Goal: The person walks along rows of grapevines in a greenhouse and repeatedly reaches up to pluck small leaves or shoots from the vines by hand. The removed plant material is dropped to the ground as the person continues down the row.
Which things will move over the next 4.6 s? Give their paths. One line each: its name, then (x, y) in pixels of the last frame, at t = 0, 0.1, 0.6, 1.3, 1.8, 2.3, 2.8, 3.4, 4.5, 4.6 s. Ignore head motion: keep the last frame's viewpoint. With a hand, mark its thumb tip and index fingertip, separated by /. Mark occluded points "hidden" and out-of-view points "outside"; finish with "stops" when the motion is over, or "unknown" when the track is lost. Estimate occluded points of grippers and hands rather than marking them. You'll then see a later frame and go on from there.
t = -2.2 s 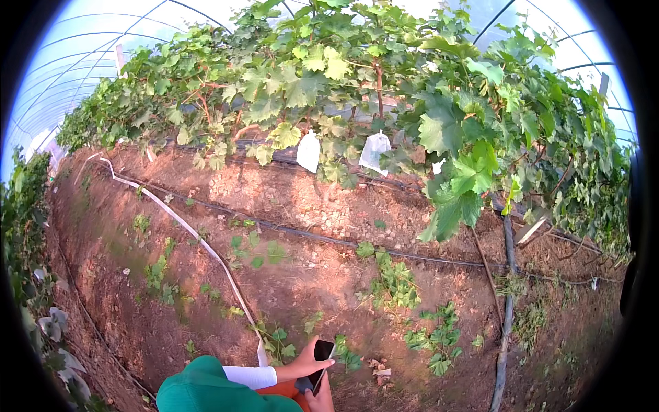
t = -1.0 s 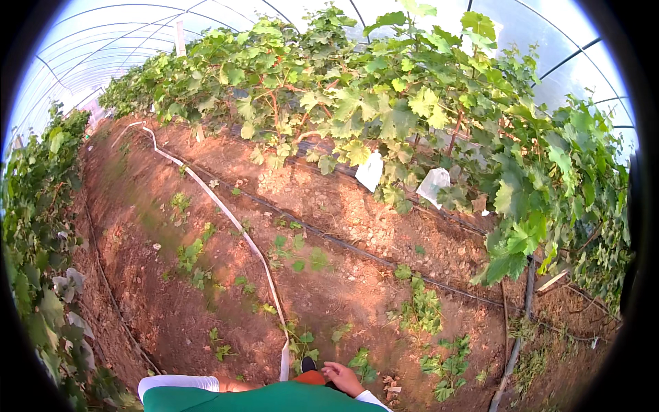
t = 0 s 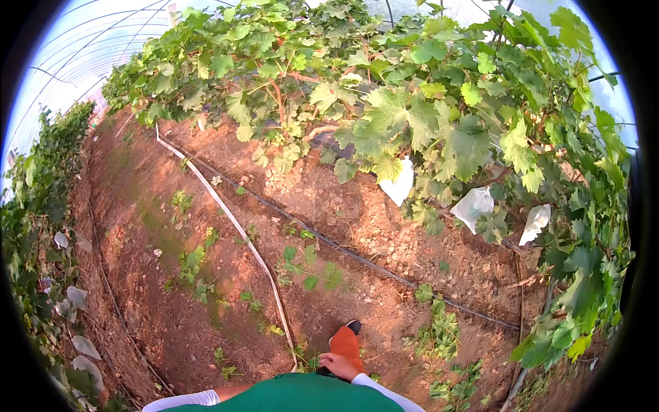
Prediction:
small green grape leaf: hidden hidden hidden (449, 127) (456, 133) (456, 134) (462, 136) hidden (457, 156) (444, 214)
left hand: (276, 368)/(274, 368) (273, 356)/(271, 358) (320, 250)/(319, 247) (443, 120)/(443, 117) (455, 125)/(452, 133) (454, 123)/(455, 125) (451, 128)/(452, 122) (442, 127)/(442, 120) (461, 152)/(467, 144) (440, 218)/(465, 204)
right hand: (321, 361)/(319, 357) (324, 343)/(324, 339) (375, 266)/(371, 263) (461, 221)/(461, 214) (452, 207)/(454, 202) (446, 230)/(448, 223) (444, 236)/(446, 229) (445, 243)/(447, 234) (448, 263)/(446, 254) (446, 264)/(446, 253)

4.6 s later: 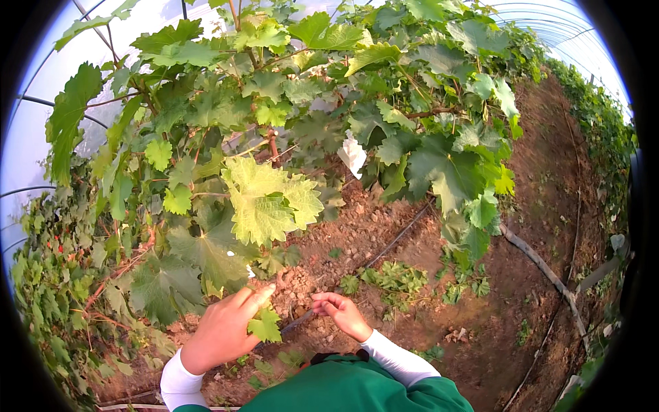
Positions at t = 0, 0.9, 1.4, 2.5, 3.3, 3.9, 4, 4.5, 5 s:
left hand: (266, 331)/(267, 293) (317, 341)/(322, 327) (296, 353)/(298, 343) (303, 356)/(304, 347) (312, 356)/(311, 345) (309, 357)/(308, 347) (309, 356)/(308, 347) (306, 361)/(305, 351) (307, 365)/(306, 355)
right hand: (324, 304)/(313, 297) (413, 181)/(403, 170) (436, 92)/(440, 91) (447, 89)/(448, 89) (291, 131)/(284, 121) (294, 113)/(289, 102) (291, 115)/(285, 105) (282, 112)/(280, 104) (284, 103)/(277, 99)

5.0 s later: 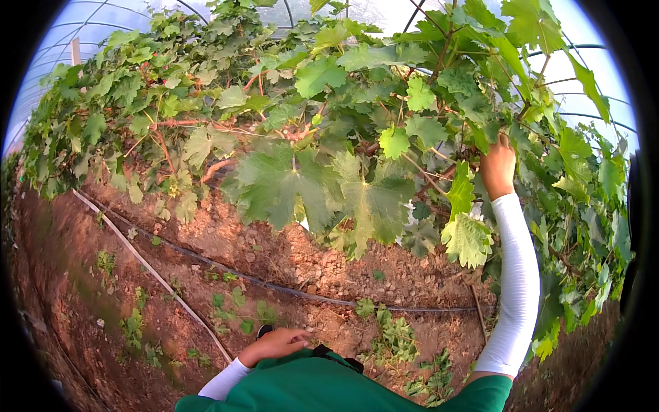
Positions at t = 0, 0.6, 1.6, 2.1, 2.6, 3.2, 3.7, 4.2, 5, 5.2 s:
left hand: (306, 344)/(310, 335) (304, 346)/(307, 338) (286, 342)/(292, 335) (248, 330)/(254, 325) (193, 331)/(196, 326) (175, 332)/(176, 330) (153, 337)/(155, 335) (106, 370)/(109, 370) (104, 355)/(107, 354) (98, 349)/(100, 346)
right hand: (489, 150)/(487, 142) (487, 155)/(488, 147) (504, 185)/(505, 183) (372, 265)/(371, 265) (243, 287)/(244, 285) (190, 284)/(189, 285) (161, 293)/(162, 294) (111, 327)/(114, 330) (84, 313)/(87, 315) (80, 307)/(82, 309)

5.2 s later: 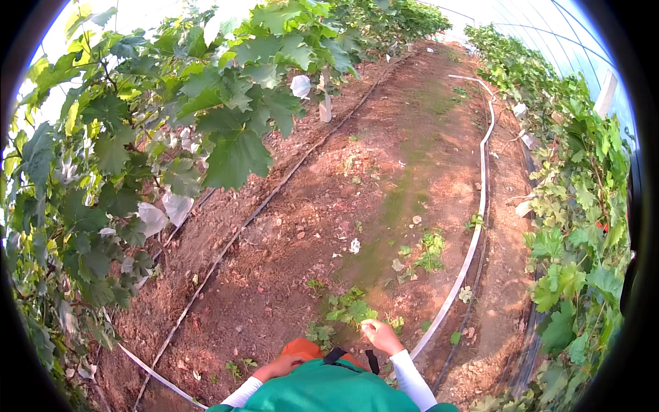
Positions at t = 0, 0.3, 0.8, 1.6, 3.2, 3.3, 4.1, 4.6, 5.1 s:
left hand: (305, 365)/(310, 362) (303, 336)/(305, 335) (325, 246)/(328, 247) (406, 221)/(406, 222) (429, 210)/(429, 212) (429, 210)/(429, 212) (430, 208)/(429, 211) (431, 212)/(430, 214) (438, 210)/(437, 214)
right hand: (366, 329)/(363, 325) (353, 310)/(352, 308) (371, 257)/(365, 259) (491, 194)/(485, 201) (598, 151)/(598, 146) (599, 151)/(599, 146) (597, 153)/(599, 150) (597, 157)/(597, 152) (605, 155)/(605, 150)

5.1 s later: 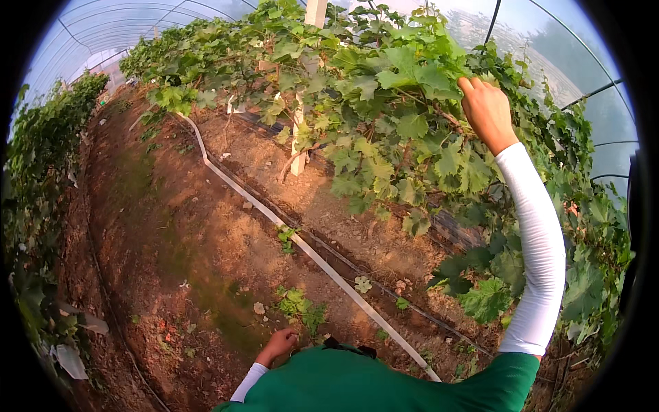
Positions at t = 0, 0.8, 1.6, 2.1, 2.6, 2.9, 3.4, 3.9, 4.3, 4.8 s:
left hand: (296, 336)/(297, 335) (264, 330)/(264, 326) (192, 307)/(194, 306) (176, 352)/(178, 352) (128, 333)/(130, 331) (102, 333)/(103, 331) (38, 295)/(34, 289) unknown
right hand: (473, 97)/(469, 89) (331, 240)/(326, 236) (200, 211)/(199, 216) (138, 275)/(146, 275) (129, 271)/(135, 271) (111, 283)/(116, 285) (104, 283)/(108, 285) (82, 272)/(87, 272) (38, 272)/(43, 275) unknown

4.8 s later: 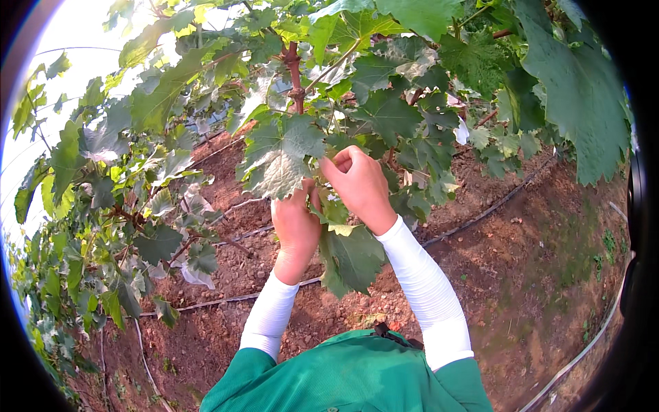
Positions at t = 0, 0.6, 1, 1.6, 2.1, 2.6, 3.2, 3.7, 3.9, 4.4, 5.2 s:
small leafy vine shoot: (318, 172) (325, 166) (317, 176) (368, 162) hidden hidden hidden hidden hidden hidden hidden
left hand: (312, 194)/(313, 186) (314, 190)/(313, 182) (310, 191)/(307, 184) (308, 199)/(309, 189) (330, 251)/(340, 240) (415, 275)/(424, 261) (387, 236)/(387, 212) (403, 252)/(412, 238) (422, 269)/(432, 260) (471, 297)/(478, 293) (533, 354)/(536, 354)
right hand: (325, 161)/(338, 164) (329, 171)/(334, 172) (315, 185)/(320, 183) (373, 182)/(374, 182) (446, 289)/(453, 284) (432, 308)/(440, 299) (431, 318)/(439, 313) (420, 336)/(425, 338) (413, 351)/(416, 353) (455, 353)/(458, 355) (497, 391)/(494, 396)

